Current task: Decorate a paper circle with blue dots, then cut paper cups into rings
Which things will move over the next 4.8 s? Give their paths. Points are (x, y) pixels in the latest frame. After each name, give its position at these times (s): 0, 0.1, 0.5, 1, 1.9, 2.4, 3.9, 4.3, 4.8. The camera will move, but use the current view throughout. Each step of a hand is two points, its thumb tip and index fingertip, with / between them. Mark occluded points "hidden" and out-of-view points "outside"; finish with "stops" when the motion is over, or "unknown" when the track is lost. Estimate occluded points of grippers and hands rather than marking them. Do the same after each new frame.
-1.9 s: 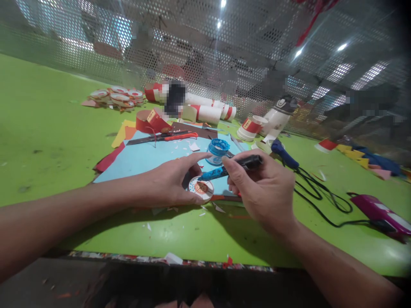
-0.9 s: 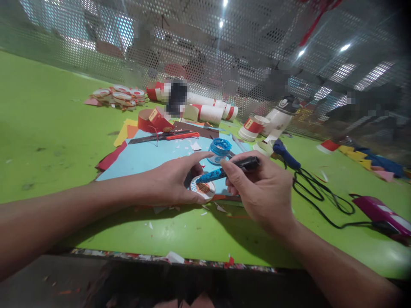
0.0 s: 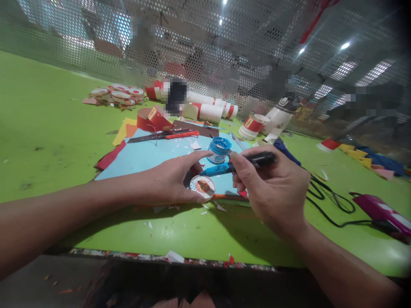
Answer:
black marker with blue paint-covered tip: (237, 165) (232, 167) (229, 169) (228, 169) (231, 167) (230, 168) (247, 159) (241, 163) (226, 166)
right hand: (230, 156)/(236, 163) (226, 158)/(232, 165) (222, 160)/(229, 167) (218, 163)/(228, 170) (224, 158)/(231, 168) (222, 159)/(232, 170) (248, 146)/(250, 157) (243, 156)/(244, 161) (225, 162)/(227, 164)

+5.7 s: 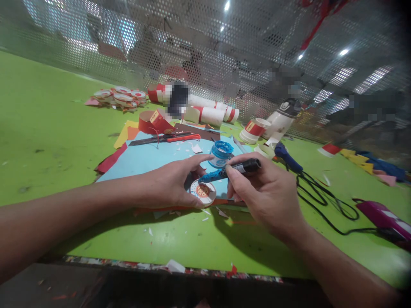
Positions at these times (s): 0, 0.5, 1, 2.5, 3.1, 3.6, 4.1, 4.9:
black marker with blue paint-covered tip: (228, 172) (227, 175) (231, 172) (238, 171) (233, 172) (232, 173) (242, 171) (233, 174)
right hand: (227, 170)/(228, 169) (229, 173)/(227, 173) (231, 168)/(231, 170) (235, 164)/(240, 170) (231, 167)/(235, 174) (230, 167)/(235, 174) (238, 163)/(243, 172) (230, 167)/(235, 175)

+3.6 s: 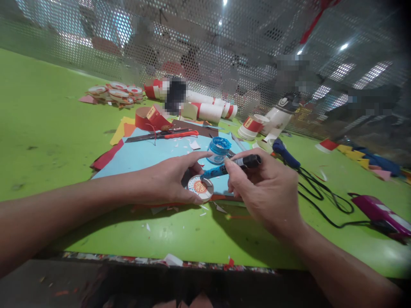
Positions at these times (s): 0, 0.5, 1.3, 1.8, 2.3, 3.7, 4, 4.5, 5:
black marker with blue paint-covered tip: (229, 168) (239, 165) (229, 169) (228, 169) (228, 169) (227, 172) (236, 163) (246, 161) (238, 164)
right hand: (226, 162)/(231, 169) (235, 158)/(240, 167) (227, 162)/(232, 170) (224, 163)/(229, 169) (224, 165)/(226, 169) (223, 169)/(225, 172) (236, 156)/(238, 163) (250, 150)/(251, 158) (237, 155)/(237, 160)

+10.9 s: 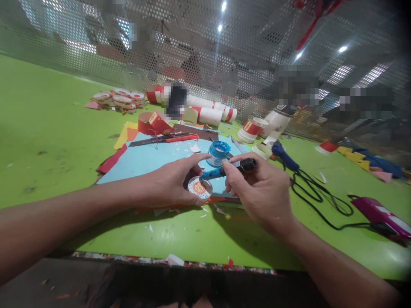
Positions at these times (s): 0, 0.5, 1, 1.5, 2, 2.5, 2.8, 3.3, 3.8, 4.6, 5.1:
right hand: (224, 164)/(228, 169) (224, 169)/(225, 171) (227, 164)/(230, 170) (225, 166)/(227, 170) (222, 167)/(227, 172) (230, 162)/(234, 170) (223, 167)/(227, 172) (221, 168)/(225, 172) (218, 172)/(222, 176) (226, 165)/(231, 171) (223, 168)/(227, 171)

